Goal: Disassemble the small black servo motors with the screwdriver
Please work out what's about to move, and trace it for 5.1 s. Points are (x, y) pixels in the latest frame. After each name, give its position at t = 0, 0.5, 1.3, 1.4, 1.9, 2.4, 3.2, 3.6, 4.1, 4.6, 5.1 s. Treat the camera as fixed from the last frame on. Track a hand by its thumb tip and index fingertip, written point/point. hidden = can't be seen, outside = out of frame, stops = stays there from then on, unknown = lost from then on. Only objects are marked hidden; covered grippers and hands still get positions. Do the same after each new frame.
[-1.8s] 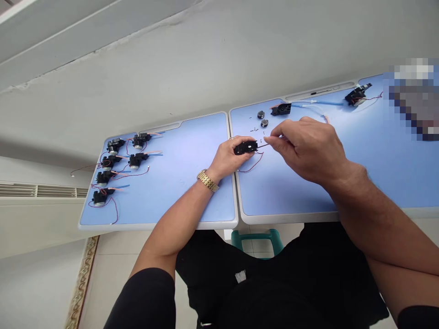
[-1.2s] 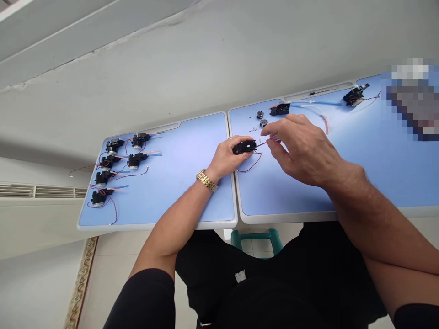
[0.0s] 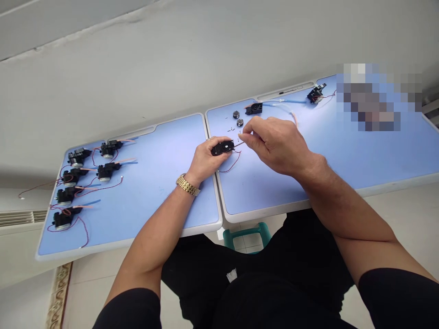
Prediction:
clear-handled screwdriver: (248, 140) (249, 140) (246, 139) (247, 139) (247, 139) (248, 139) (247, 140) (248, 138) (253, 130) (255, 125) (255, 126)
right hand: (241, 138)/(242, 139) (247, 135)/(240, 134) (247, 133)/(239, 134) (250, 134)/(236, 132) (248, 133)/(241, 133) (248, 132)/(238, 134) (248, 140)/(235, 137) (249, 135)/(239, 134) (257, 126)/(246, 124) (258, 122)/(244, 113) (257, 122)/(246, 118)

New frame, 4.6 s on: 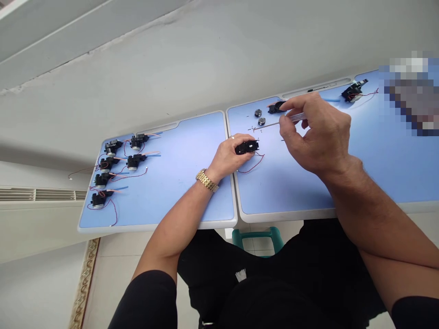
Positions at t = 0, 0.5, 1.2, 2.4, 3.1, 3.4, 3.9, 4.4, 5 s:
clear-handled screwdriver: (282, 122) (281, 123) (282, 118) (270, 138) (287, 124) (280, 129) (274, 133) (273, 134) (268, 139)
left hand: (250, 154)/(257, 143) (250, 155)/(258, 142) (251, 151)/(258, 134) (248, 161)/(254, 147) stops
right hand: (286, 119)/(271, 109) (284, 119)/(272, 115) (284, 116)/(271, 110) (265, 136)/(267, 133) (287, 114)/(287, 113) (278, 123)/(269, 116) (271, 129)/(266, 128) (272, 130)/(267, 130) (268, 138)/(256, 136)

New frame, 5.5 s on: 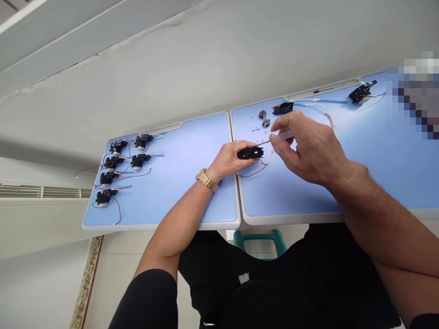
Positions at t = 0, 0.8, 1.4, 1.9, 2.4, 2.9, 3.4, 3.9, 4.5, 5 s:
clear-handled screwdriver: (274, 140) (276, 139) (276, 137) (277, 138) (277, 137) (277, 136) (280, 133) (268, 139) (268, 148) (268, 148)
left hand: (257, 160)/(260, 149) (256, 160)/(259, 149) (256, 160)/(259, 149) (257, 159)/(259, 149) (257, 160)/(259, 150) (256, 159)/(260, 149) (256, 159)/(259, 150) (257, 159)/(261, 148) (261, 162)/(271, 152) (258, 162)/(264, 153)
right hand: (274, 137)/(271, 136) (271, 135)/(272, 137) (276, 137)/(268, 128) (273, 135)/(272, 134) (279, 132)/(272, 131) (280, 135)/(269, 130) (281, 127)/(273, 125) (268, 143)/(259, 141) (262, 150)/(269, 157) (265, 150)/(266, 156)

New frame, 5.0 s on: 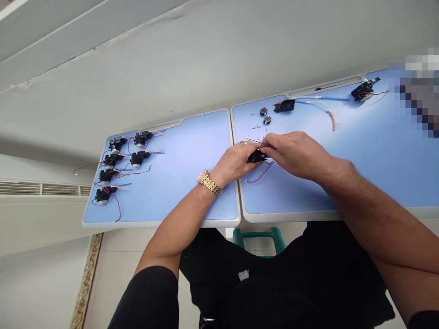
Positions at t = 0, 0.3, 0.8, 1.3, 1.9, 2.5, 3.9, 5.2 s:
small black servo motor with red wire: (256, 156) (252, 154) (252, 152) (248, 145) (246, 142) (247, 142) (249, 146) (249, 146)
clear-handled screwdriver: (268, 145) (279, 134) (282, 125) (279, 134) (287, 134) (279, 138) (275, 142) (275, 140)
left hand: (258, 160)/(264, 151) (256, 160)/(259, 152) (256, 160)/(261, 150) (254, 153)/(256, 141) (253, 151)/(254, 138) (254, 151)/(256, 139) (254, 154)/(257, 143) (253, 154)/(257, 143)
right hand: (265, 148)/(267, 154) (274, 136)/(272, 141) (275, 125)/(272, 132) (275, 128)/(275, 138) (271, 126)/(284, 134) (270, 134)/(276, 139) (275, 142)/(267, 139) (273, 137)/(270, 137)

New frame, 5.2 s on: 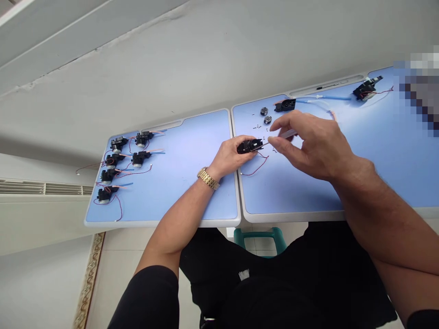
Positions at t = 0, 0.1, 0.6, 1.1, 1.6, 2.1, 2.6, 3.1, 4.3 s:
right hand: (274, 137)/(270, 137) (275, 135)/(273, 139) (280, 135)/(271, 134) (278, 138)/(272, 132) (276, 137)/(275, 133) (278, 134)/(275, 132) (280, 128)/(279, 133) (277, 131)/(275, 133) (278, 134)/(275, 136)

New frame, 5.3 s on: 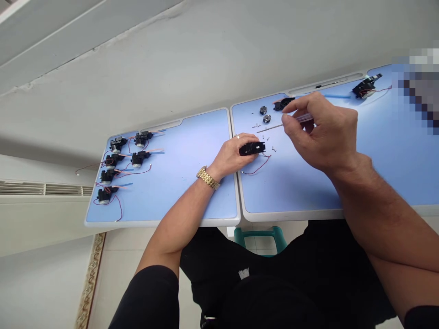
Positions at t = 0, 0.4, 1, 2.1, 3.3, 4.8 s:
small black servo motor with red wire: (252, 148) (255, 144) (246, 142) (250, 148) stops
clear-handled screwdriver: (287, 123) (292, 120) (291, 126) (278, 133) stops
left hand: (254, 156)/(262, 145) (255, 152)/(260, 141) (251, 151)/(252, 137) (254, 156)/(259, 144) stops
right hand: (286, 116)/(280, 118) (292, 109)/(283, 110) (290, 118)/(286, 117) (274, 130)/(270, 128) (272, 139)/(269, 131) (273, 135)/(270, 127)

